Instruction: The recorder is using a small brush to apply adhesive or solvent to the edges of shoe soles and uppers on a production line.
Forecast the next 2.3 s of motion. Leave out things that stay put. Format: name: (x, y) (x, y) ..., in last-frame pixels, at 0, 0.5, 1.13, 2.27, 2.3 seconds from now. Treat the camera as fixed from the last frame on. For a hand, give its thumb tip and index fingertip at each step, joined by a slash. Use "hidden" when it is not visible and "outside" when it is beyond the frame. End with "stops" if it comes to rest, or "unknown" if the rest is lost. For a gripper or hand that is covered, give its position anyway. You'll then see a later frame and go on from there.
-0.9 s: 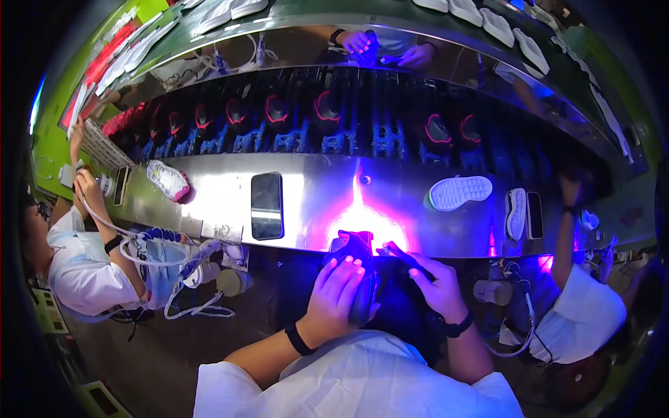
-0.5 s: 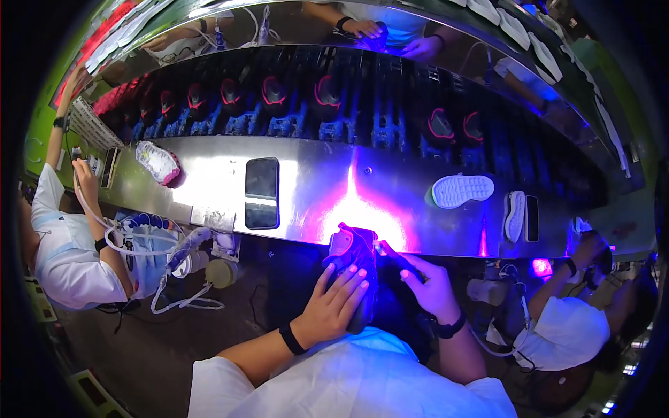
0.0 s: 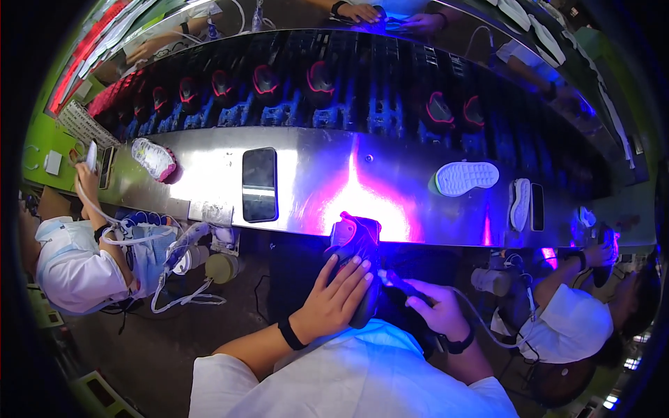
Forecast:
black shoe upper with red trim: (358, 256) (365, 253) (408, 248) (400, 236) (402, 239)
small black glue brush with hose: (408, 289) (418, 289) (445, 289) (461, 231) (460, 231)
left hand: (360, 300)/(368, 274) (380, 295)/(381, 259) (423, 262)/(416, 225) (392, 278)/(397, 224) (395, 280)/(400, 228)
right hand: (407, 299)/(405, 278) (417, 300)/(413, 278) (439, 306)/(442, 283) (458, 248)/(457, 224) (457, 248)/(456, 223)

